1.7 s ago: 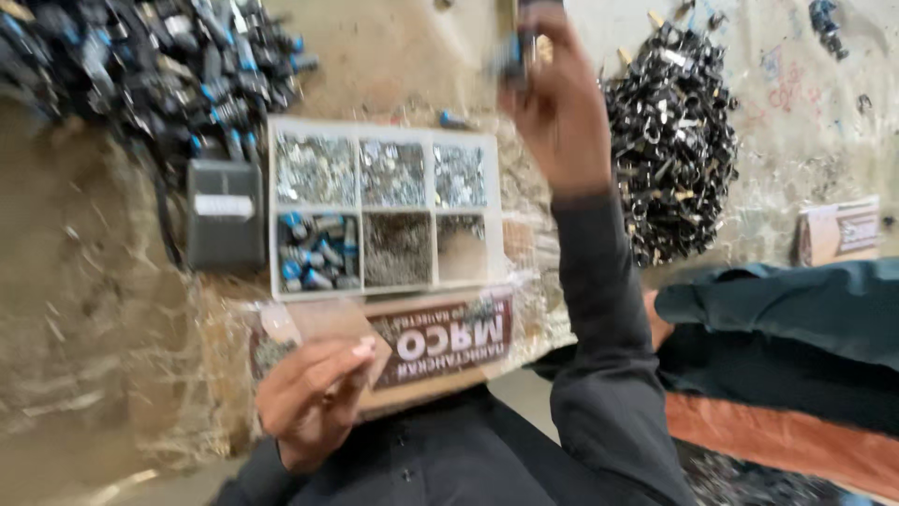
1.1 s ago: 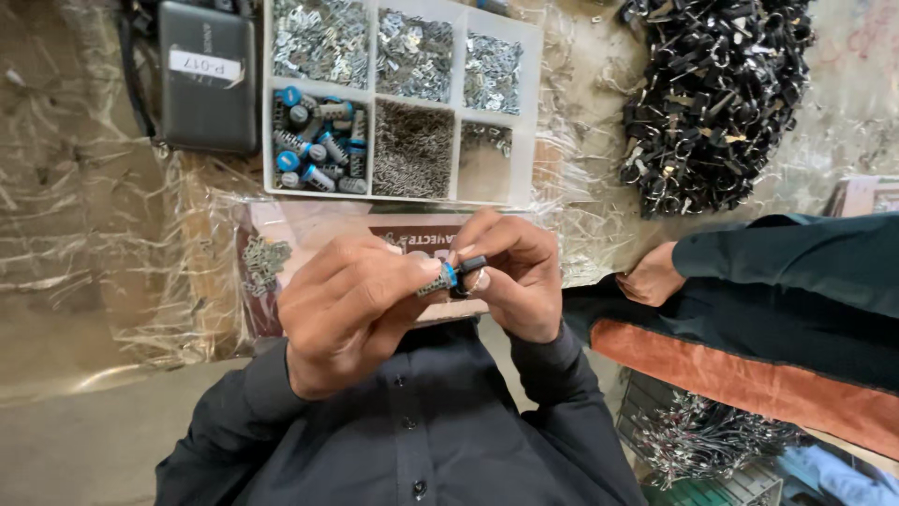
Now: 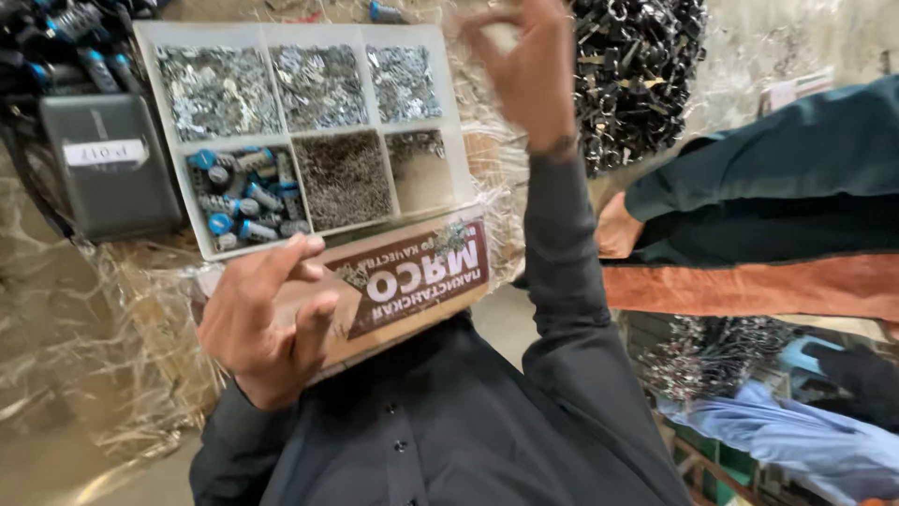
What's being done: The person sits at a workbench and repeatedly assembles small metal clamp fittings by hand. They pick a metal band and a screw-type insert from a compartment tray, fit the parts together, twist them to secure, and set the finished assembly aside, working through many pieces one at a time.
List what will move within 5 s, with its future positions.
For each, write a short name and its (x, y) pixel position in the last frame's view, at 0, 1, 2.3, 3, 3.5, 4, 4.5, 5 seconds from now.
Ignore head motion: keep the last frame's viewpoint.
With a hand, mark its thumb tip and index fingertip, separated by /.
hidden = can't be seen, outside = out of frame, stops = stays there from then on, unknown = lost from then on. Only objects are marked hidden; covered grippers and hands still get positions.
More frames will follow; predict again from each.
black-headed keys on a ring: hidden (549, 160) (501, 154) stops
left hand: (333, 287)/(295, 242) (239, 215)/(225, 193) (373, 263)/(376, 210) (338, 193)/(311, 149) (340, 195)/(315, 147) (343, 198)/(317, 153) (341, 201)/(314, 162) (342, 199)/(315, 164)
right hand: (471, 28)/(487, 24) (558, 147)/(546, 136) (397, 240)/(391, 213) (356, 161)/(358, 152) (353, 161)/(340, 140) (360, 152)/(354, 135) (360, 169)/(368, 167) (351, 173)/(354, 177)

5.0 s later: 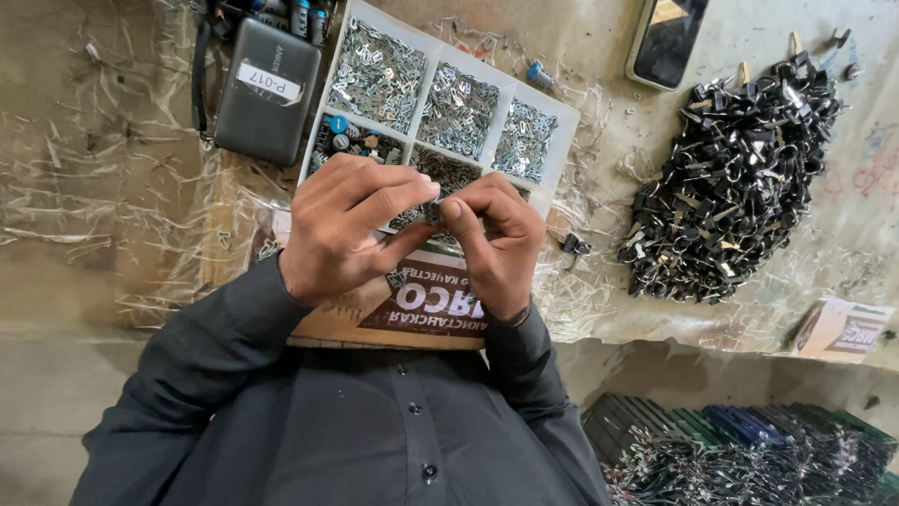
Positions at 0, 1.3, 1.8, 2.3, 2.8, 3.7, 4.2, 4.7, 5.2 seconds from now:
right hand: (448, 202)/(447, 206) (445, 191)/(446, 178) (452, 198)/(450, 204) (453, 196)/(449, 202) (460, 189)/(464, 186) (449, 198)/(446, 201) (466, 197)/(465, 206) (443, 202)/(448, 208) (439, 198)/(445, 204)

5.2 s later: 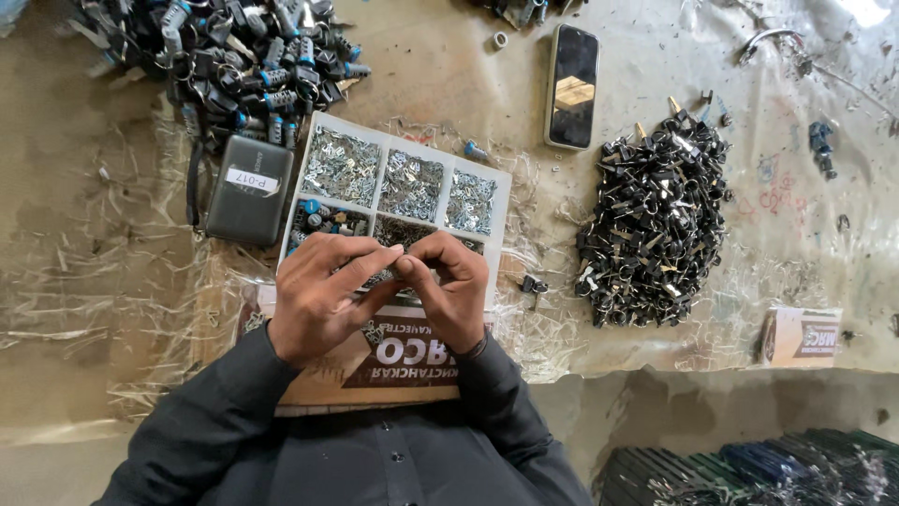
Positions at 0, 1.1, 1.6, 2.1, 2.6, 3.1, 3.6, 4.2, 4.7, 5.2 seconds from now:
right hand: (403, 260)/(409, 265) (413, 261)/(411, 267) (433, 255)/(441, 243) (394, 280)/(399, 258) (394, 278)/(397, 251) (393, 266)/(398, 251) (418, 254)/(424, 259) (411, 274)/(413, 266) (403, 277)/(412, 267) (412, 274)/(412, 267)

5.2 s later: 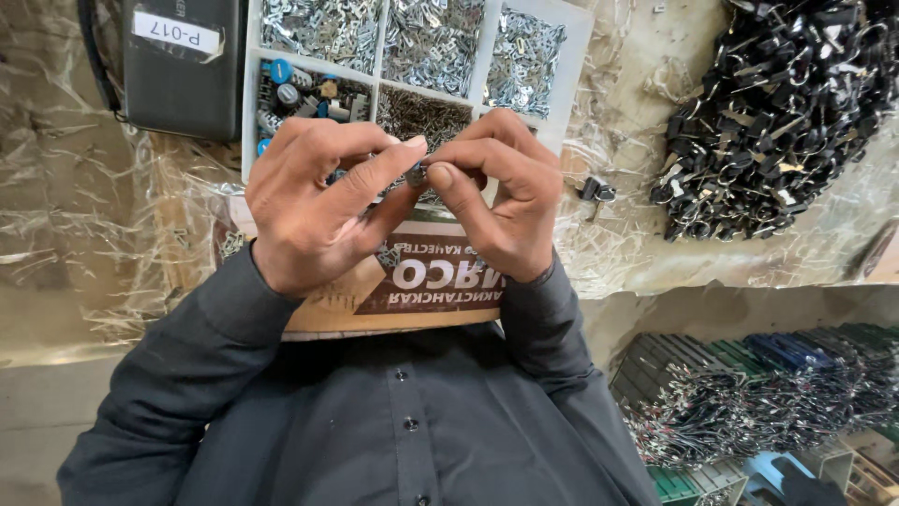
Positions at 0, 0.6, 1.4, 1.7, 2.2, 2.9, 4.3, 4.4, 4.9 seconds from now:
grey slotted cylinder with blue cap: (417, 173) (417, 169) (422, 179) (421, 182) (402, 183) (292, 170) (443, 348) (445, 355) (426, 348)
left hand: (409, 177)/(414, 145) (403, 168)/(417, 142) (416, 185)/(413, 147) (414, 186)/(410, 151) (400, 208)/(402, 168) (318, 229)/(281, 166) (444, 365)/(443, 319) (442, 371)/(442, 327) (424, 363)/(425, 327)
right hand: (436, 166)/(436, 156) (432, 171)/(438, 159) (450, 175)/(449, 171) (447, 181)/(448, 173) (414, 201)/(432, 171) (470, 312)/(497, 284) (447, 375)/(447, 364) (449, 380)/(448, 361) (470, 345)/(480, 338)

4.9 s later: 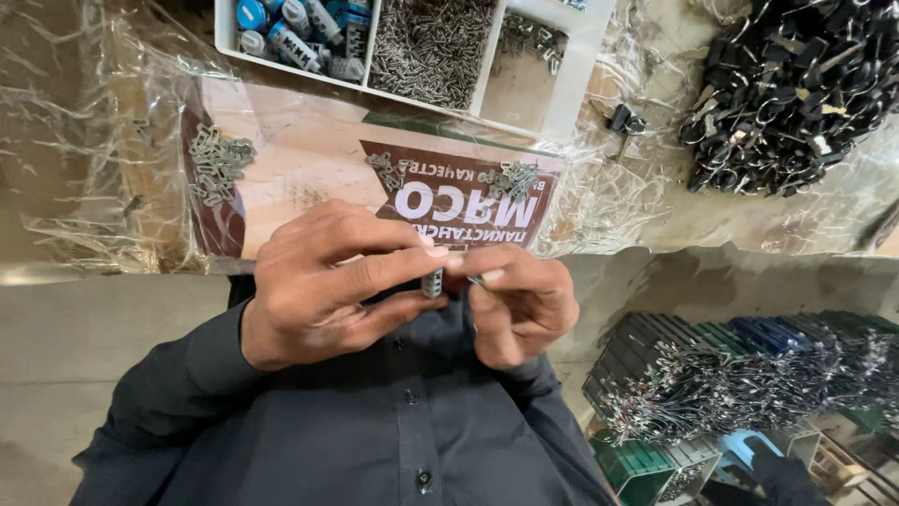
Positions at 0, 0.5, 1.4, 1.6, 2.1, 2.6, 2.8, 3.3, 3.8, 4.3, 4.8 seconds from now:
grey slotted cylinder with blue cap: (433, 278) (431, 274) (344, 239) (368, 243) (374, 251) (423, 273) (430, 275) (430, 260) (212, 238) (216, 225) (264, 232)
left hand: (428, 299)/(434, 250) (424, 292)/(437, 247) (354, 258)/(332, 215) (375, 266)/(360, 217) (384, 272)/(364, 223) (421, 291)/(419, 251) (430, 293)/(426, 250) (428, 276)/(435, 234) (256, 254)/(186, 216) (249, 238)/(179, 201) (287, 248)/(235, 208)
right hand: (479, 284)/(492, 275) (440, 263)/(459, 254) (375, 269)/(419, 185) (401, 276)/(433, 217) (416, 278)/(424, 250) (485, 282)/(483, 269) (455, 267)/(456, 258) (451, 257)/(457, 241) (307, 259)/(306, 201) (324, 264)/(333, 194) (354, 266)/(351, 248)

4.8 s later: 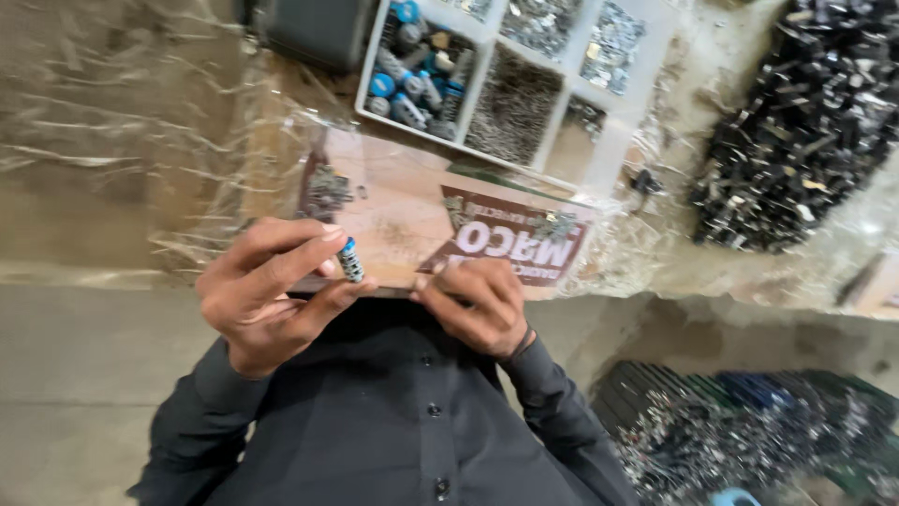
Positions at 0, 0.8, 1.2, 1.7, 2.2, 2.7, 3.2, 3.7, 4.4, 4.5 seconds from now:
grey slotted cylinder with blue cap: (350, 260) (439, 284) (449, 285) (463, 283) (440, 291) (347, 225) (458, 273) (454, 288) (364, 277) (311, 263)
left hand: (362, 275)/(335, 238) (437, 299)/(439, 262) (448, 303)/(452, 258) (455, 298)/(464, 253) (433, 299)/(428, 267) (357, 247)/(334, 207) (452, 301)/(450, 251) (452, 301)/(452, 261) (374, 285)/(346, 257) (335, 280)/(288, 246)
right hand: (407, 296)/(411, 279) (485, 274)/(487, 262) (470, 290)/(483, 284) (469, 273)/(479, 274) (442, 279)/(435, 251) (416, 279)/(410, 265) (478, 275)/(484, 253) (466, 298)/(469, 290) (394, 297)/(406, 271) (375, 286)/(391, 234)

